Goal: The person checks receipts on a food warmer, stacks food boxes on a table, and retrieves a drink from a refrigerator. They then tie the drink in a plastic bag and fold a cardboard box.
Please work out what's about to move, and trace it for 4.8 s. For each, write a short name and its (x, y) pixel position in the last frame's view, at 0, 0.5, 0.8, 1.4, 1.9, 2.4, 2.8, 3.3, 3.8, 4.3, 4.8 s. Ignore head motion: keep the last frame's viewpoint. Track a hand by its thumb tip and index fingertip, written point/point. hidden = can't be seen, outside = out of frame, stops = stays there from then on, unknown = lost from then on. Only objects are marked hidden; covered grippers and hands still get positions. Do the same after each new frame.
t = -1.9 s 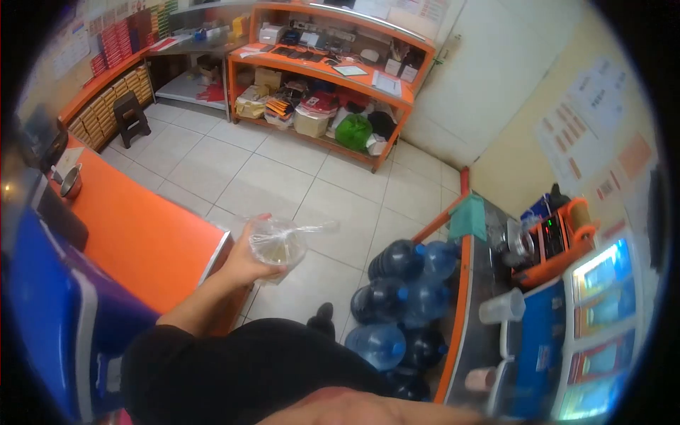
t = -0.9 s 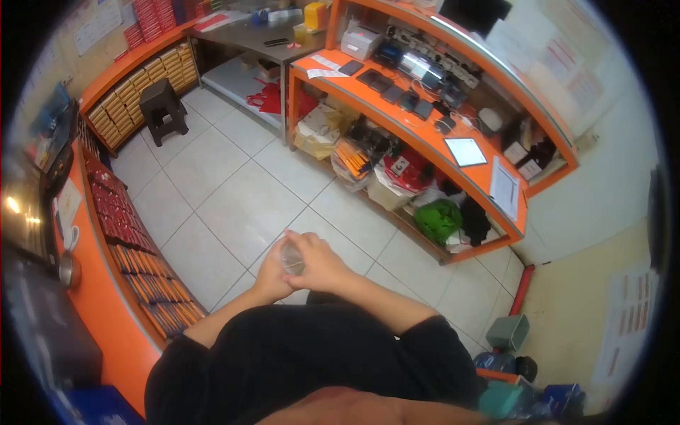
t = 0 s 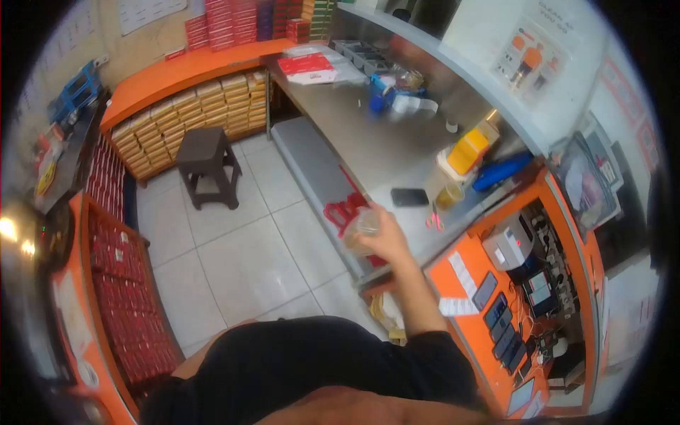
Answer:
drink cup in a knotted clear bag: (362, 228) (411, 141) (408, 147) stops
pack of small clear plastic bags: hidden (351, 44) (351, 44) (351, 44) (353, 55) (363, 42) (309, 54) (314, 58) (314, 61) (303, 57) (287, 60)
left hand: (255, 332)/(254, 330) (250, 167)/(249, 172) (257, 93)/(257, 94) (286, 54)/(289, 52) (279, 65)/(282, 64) (278, 66)/(280, 65) (298, 42)/(300, 41) (313, 52)/(317, 48) (313, 51)/(317, 48) (311, 46)/(316, 41) (298, 50)/(300, 50)
right hand: (358, 235)/(374, 200) (403, 138)/(423, 135) (401, 141)/(426, 141) (347, 37)/(349, 35) (360, 44)/(364, 47) (375, 31)/(375, 31) (303, 51)/(304, 49) (325, 51)/(326, 51) (325, 52)/(325, 53) (313, 50)/(314, 50) (353, 43)/(352, 45)

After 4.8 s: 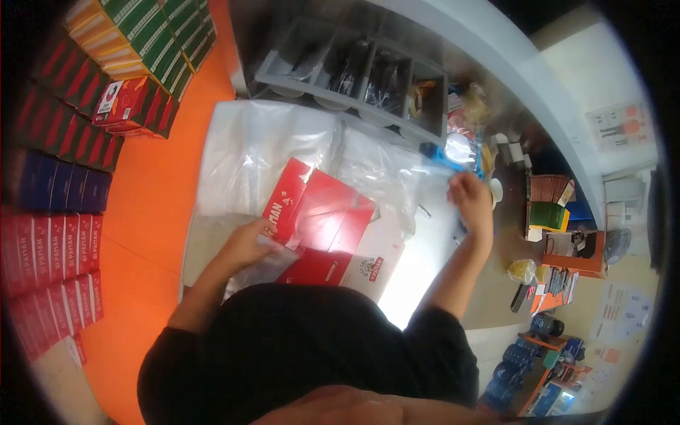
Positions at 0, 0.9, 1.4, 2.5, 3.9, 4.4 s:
pack of small clear plastic bags: (262, 266) (293, 53) stops
single clear plastic bag: (433, 183) (316, 238) (321, 264) (473, 334) (459, 330) (452, 317)
left hand: (276, 247)/(270, 231) (305, 225)/(298, 216) (301, 260)/(301, 257) (472, 331)/(475, 328) (452, 323)/(450, 320) (451, 305)/(451, 303)
right hand: (451, 178)/(451, 183) (331, 242)/(338, 220) (344, 270)/(351, 265) (476, 338)/(478, 337) (473, 334)/(478, 332) (458, 316)/(465, 315)

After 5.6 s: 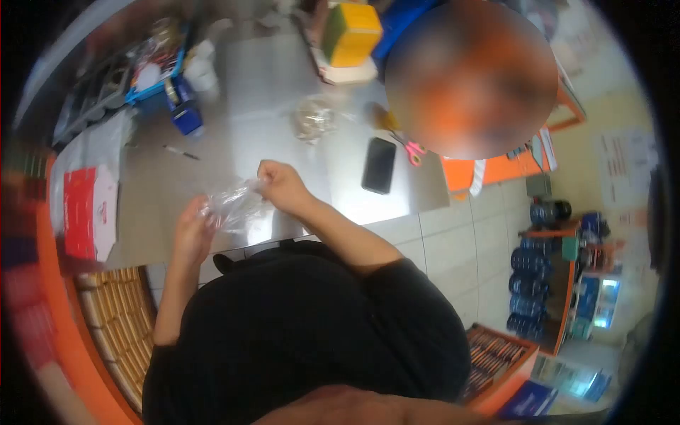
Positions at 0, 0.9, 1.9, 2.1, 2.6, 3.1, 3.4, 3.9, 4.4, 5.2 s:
sealed plastic cup of yellow drink: (402, 113) (402, 113) (402, 113) (402, 113) (401, 108) (252, 161) (225, 199) (221, 216) (213, 219) (176, 227)
single clear plastic bag: (235, 205) (235, 187) (242, 191) (254, 192) (243, 193) (236, 195) (224, 216) (208, 222) (205, 218) (160, 228)
left hand: (206, 205)/(210, 197) (201, 184)/(196, 178) (231, 184)/(233, 173) (252, 196)/(255, 186) (227, 194)/(228, 194) (231, 191)/(234, 185) (212, 203)/(230, 197) (194, 221)/(192, 225) (186, 209)/(194, 196) (137, 217)/(140, 174)
right hand: (251, 188)/(260, 183) (267, 190)/(265, 176) (250, 195)/(251, 184) (262, 210)/(260, 193) (392, 107)/(409, 87) (260, 174)/(233, 131) (232, 211)/(206, 182) (213, 215)/(204, 189) (219, 216)/(214, 186) (200, 234)/(189, 218)

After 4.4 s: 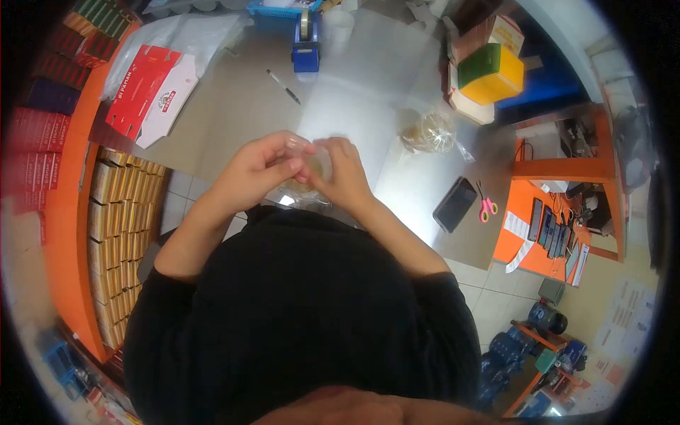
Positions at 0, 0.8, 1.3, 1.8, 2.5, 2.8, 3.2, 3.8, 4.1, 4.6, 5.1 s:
sealed plastic cup of yellow drink: (303, 175) (297, 185) (322, 208) (304, 204) (264, 124) (271, 138) (289, 179) (306, 180) (309, 186) (308, 188) (309, 194)
single clear plastic bag: (301, 173) (296, 168) (315, 197) (299, 172) (275, 162) (275, 170) (292, 191) (306, 184) (308, 189) (305, 189) (310, 197)
left hand: (301, 160)/(314, 150) (285, 153)/(305, 100) (313, 205)/(321, 178) (306, 163)/(312, 131) (268, 121)/(278, 133) (257, 142)/(251, 139) (267, 201)/(277, 185) (300, 196)/(303, 167) (299, 201)/(303, 170) (299, 199)/(298, 165) (299, 202)/(300, 181)
right hand: (308, 175)/(317, 143) (333, 209)/(336, 187) (319, 197)/(317, 167) (284, 190)/(273, 175) (285, 185)/(287, 179) (281, 191)/(274, 186) (289, 197)/(281, 196) (305, 172)/(307, 172) (305, 177)/(308, 178) (308, 197)/(306, 182) (307, 212)/(303, 199)

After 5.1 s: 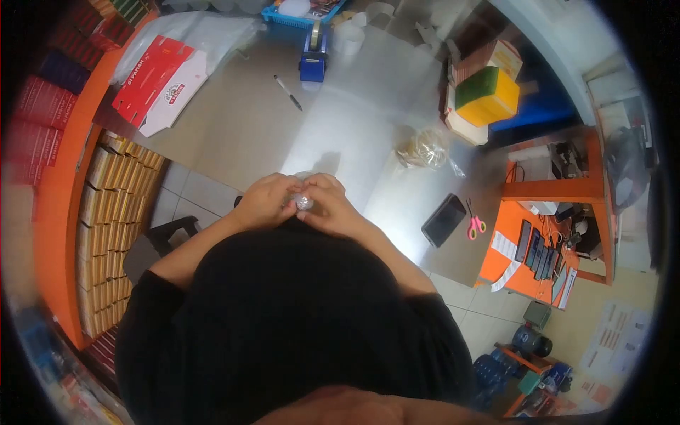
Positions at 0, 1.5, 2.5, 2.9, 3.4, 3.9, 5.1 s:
sealed plastic cup of yellow drink: (304, 195) (302, 189) (340, 165) (365, 146) (320, 120) stops
single clear plastic bag: (304, 199) (301, 191) (338, 163) (364, 143) (322, 118) stops
large stack of clear plastic bags: (165, 30) (165, 30) (165, 30) (165, 30) (165, 30) (119, 37) (126, 43)
medium pack of clear plastic bags: (221, 38) (221, 38) (221, 38) (221, 38) (221, 38) (203, 26) (132, 47)
left hand: (294, 201)/(297, 180) (311, 190)/(321, 168) (309, 164)/(315, 154) (206, 123)/(206, 108) (111, 86)/(116, 87) (115, 61)/(116, 63) (110, 72)/(113, 75)
right hand: (300, 212)/(298, 199) (290, 182)/(295, 187) (338, 181)/(344, 144) (362, 172)/(395, 126) (217, 51)/(236, 44) (199, 16)/(219, 19) (141, 39)/(137, 39)

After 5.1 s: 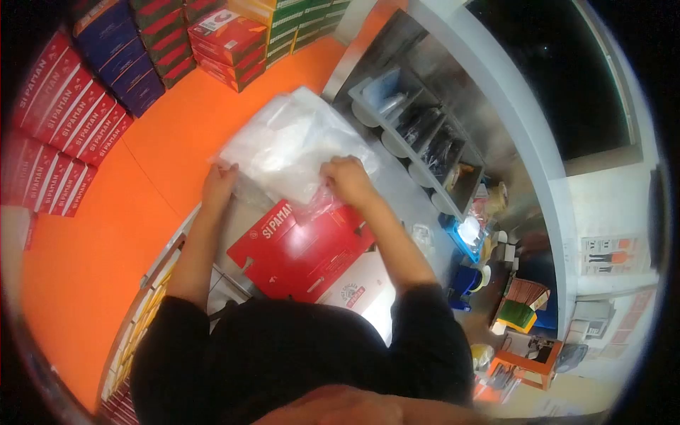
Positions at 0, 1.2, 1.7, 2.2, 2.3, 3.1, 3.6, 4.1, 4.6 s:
flat red and white cardboard box: (313, 255) (312, 262) (350, 287) (337, 315) (332, 315) (336, 247) (334, 256) (331, 271) (376, 261)
large stack of clear plastic bags: (287, 138) (310, 153) stops
medium pack of clear plastic bags: (297, 157) (279, 156) (286, 172) stops
left hand: (234, 163)/(231, 163) (265, 246)/(259, 230) (272, 332)/(271, 321) (268, 343)/(280, 343) (272, 349)/(285, 350) (272, 258)/(275, 230) (303, 231)/(303, 216) (321, 240)/(324, 227) (377, 303)/(372, 256)
right hand: (334, 176)/(324, 165) (300, 179)/(300, 155) (459, 282)/(459, 265) (388, 314)/(375, 307) (390, 293)/(368, 296) (396, 300)/(404, 285) (361, 311)/(363, 297) (361, 314)/(356, 307) (418, 305)/(428, 289)

